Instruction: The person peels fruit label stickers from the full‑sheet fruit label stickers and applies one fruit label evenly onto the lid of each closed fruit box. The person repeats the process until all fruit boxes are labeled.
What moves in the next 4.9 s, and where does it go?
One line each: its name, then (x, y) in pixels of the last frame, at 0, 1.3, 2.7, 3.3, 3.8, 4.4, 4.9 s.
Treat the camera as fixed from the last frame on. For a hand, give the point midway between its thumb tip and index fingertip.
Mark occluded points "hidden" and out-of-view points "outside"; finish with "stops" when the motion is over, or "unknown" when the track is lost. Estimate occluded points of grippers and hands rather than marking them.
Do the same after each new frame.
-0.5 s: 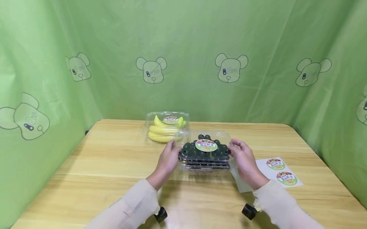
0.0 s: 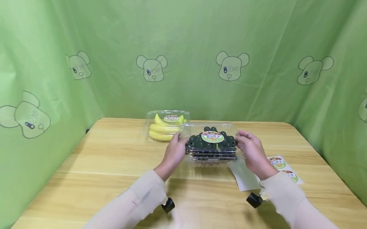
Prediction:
clear plastic box of dark grapes: (210, 144) (221, 132) (224, 127) (225, 125) (224, 126) (222, 129) hidden
left hand: (192, 133) (203, 121) (210, 116) (214, 118) (216, 123) (217, 126) unknown
right hand: (246, 133) (254, 119) (257, 115) (258, 116) (256, 117) (252, 121) unknown

